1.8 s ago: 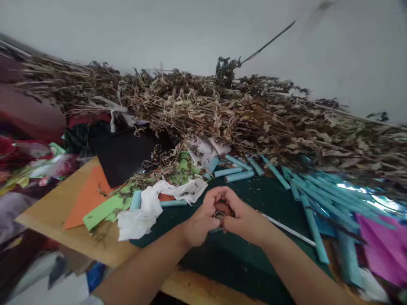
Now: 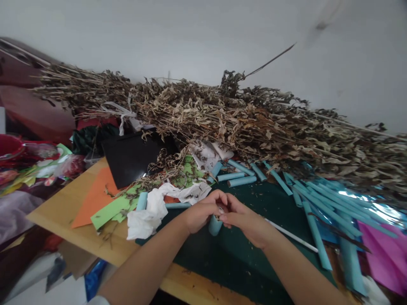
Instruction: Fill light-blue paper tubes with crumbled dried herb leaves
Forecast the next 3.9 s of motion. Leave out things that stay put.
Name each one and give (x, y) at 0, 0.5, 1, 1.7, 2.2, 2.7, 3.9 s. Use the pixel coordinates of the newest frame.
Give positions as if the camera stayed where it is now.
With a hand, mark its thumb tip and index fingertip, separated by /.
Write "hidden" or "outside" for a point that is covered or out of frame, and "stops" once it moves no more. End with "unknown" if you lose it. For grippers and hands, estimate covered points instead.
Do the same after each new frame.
wide light-blue paper tube: (216, 224) (214, 227) (216, 231) (222, 225) (223, 214) (225, 219) (232, 224)
left hand: (222, 215)/(225, 204) (227, 209)/(230, 212) (225, 226)/(230, 228) (222, 220)/(229, 211) (227, 234)/(230, 219) (226, 218)/(231, 232) (238, 228)/(243, 240)
right hand: (219, 217)/(218, 205) (220, 217)/(211, 193) (220, 221)/(208, 198) (226, 224)/(218, 209) (228, 224)/(224, 225) (226, 234)/(225, 233) (246, 218)/(251, 208)

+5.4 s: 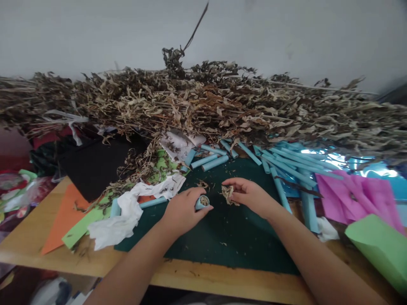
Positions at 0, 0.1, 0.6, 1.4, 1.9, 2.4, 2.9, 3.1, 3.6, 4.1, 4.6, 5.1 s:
wide light-blue paper tube: (201, 202) (198, 200) (180, 200) stops
small clump of dried herb leaves: (229, 195) (233, 197) (231, 197) (225, 194) (222, 201) (219, 196) (226, 200) (225, 197) (227, 201) (227, 199) (225, 198) (227, 201)
left hand: (209, 208)/(205, 195) (203, 203)/(200, 191) (251, 229)/(227, 177) (218, 172)/(224, 196) (226, 189)/(223, 177) (221, 183)/(228, 184) (241, 201)/(237, 187) (235, 193)/(234, 184) (231, 189)/(234, 183) (236, 196)/(237, 185) (240, 196)/(237, 182) (246, 207)/(241, 185)
right hand: (230, 195)/(222, 186) (231, 196)/(224, 187) (233, 194)/(230, 184) (240, 186)/(235, 184) (226, 207)/(220, 190) (227, 204)/(221, 197) (233, 199)/(229, 202) (231, 198)/(229, 201) (222, 208)/(221, 191) (225, 204)/(227, 197) (231, 200)/(228, 198) (233, 201)/(231, 204)

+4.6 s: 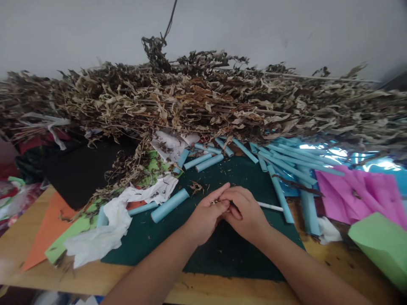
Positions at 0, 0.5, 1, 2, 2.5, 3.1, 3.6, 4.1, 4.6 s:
small clump of dried herb leaves: (218, 202) (219, 206) (232, 207) (222, 200) (230, 198) (228, 197) (227, 194) (223, 195) (223, 195)
left hand: (233, 201)/(231, 184) (239, 214)/(235, 187) (227, 206)/(234, 185) (229, 199)/(223, 183) (229, 197)/(231, 192) (223, 196)/(226, 193) (225, 203)/(229, 192) (219, 196)/(222, 197) (217, 194)/(218, 196)
right hand: (224, 204)/(221, 202) (225, 206)/(223, 209) (228, 213)/(232, 209) (224, 203)/(220, 196) (229, 199)/(227, 199) (227, 197)/(224, 197) (227, 194)/(229, 196) (224, 194)/(221, 199) (226, 198)/(220, 182)

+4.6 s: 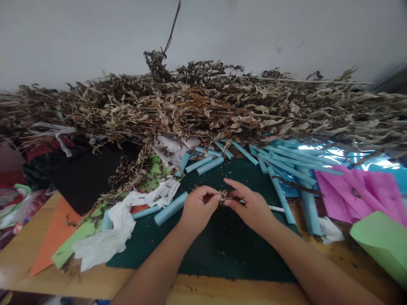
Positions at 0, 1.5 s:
left hand: (219, 196)/(219, 198) (223, 248)/(230, 214)
right hand: (227, 200)/(221, 184) (226, 203)/(214, 179)

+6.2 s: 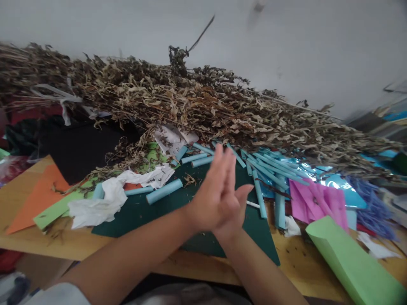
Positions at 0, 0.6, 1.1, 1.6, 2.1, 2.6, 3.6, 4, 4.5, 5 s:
wide light-blue paper tube: (165, 191) (165, 191) (165, 191) (165, 191) (165, 191) (165, 191) (180, 186) (209, 195) (207, 196) (188, 181)
small clump of dried herb leaves: hidden hidden (214, 181) (202, 179) (188, 177) (192, 173) (216, 176) (217, 182) (218, 182) (227, 169)
left hand: (234, 192)/(236, 150) (224, 186)/(215, 153) unknown
right hand: (239, 190)/(228, 160) (224, 166)/(212, 154) (235, 168)/(218, 158) (220, 167)/(204, 160) (211, 161)/(196, 162) (192, 175)/(191, 170) (213, 177)/(210, 173) (218, 184)/(210, 176) (220, 185)/(215, 180) (226, 170)/(226, 165)

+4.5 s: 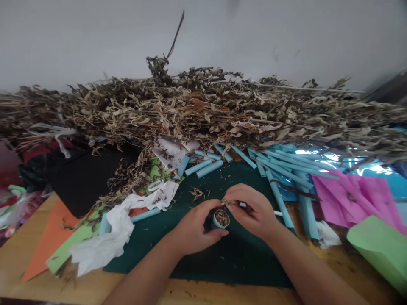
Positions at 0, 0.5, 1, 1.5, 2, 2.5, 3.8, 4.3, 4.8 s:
wide light-blue paper tube: (219, 220) (195, 204) (214, 216) (218, 217) (215, 219) (213, 229) (207, 228) (206, 235) (200, 231)
small clump of dried herb leaves: (229, 202) (236, 181) (233, 184) (224, 205) (217, 215) (217, 214) (215, 221) (214, 230) hidden
thin white rod: (277, 213) (277, 213) (277, 213) (277, 213) (277, 213) (277, 213) (255, 223) (226, 200) (215, 201)
left hand: (223, 233)/(223, 205) (187, 184)/(185, 180) (218, 225)/(221, 218) (222, 230)/(216, 202) (222, 231)/(218, 208) (217, 218)/(224, 217) (214, 214)/(221, 220) (207, 216)/(221, 226) (221, 242)/(228, 225)
right hand: (231, 205)/(224, 201) (236, 182)/(235, 177) (234, 188)/(233, 180) (230, 204)/(221, 200) (225, 221)/(219, 221) (221, 231)/(218, 229) (225, 229)/(225, 227) (211, 221)/(206, 208) (217, 220)/(201, 202)

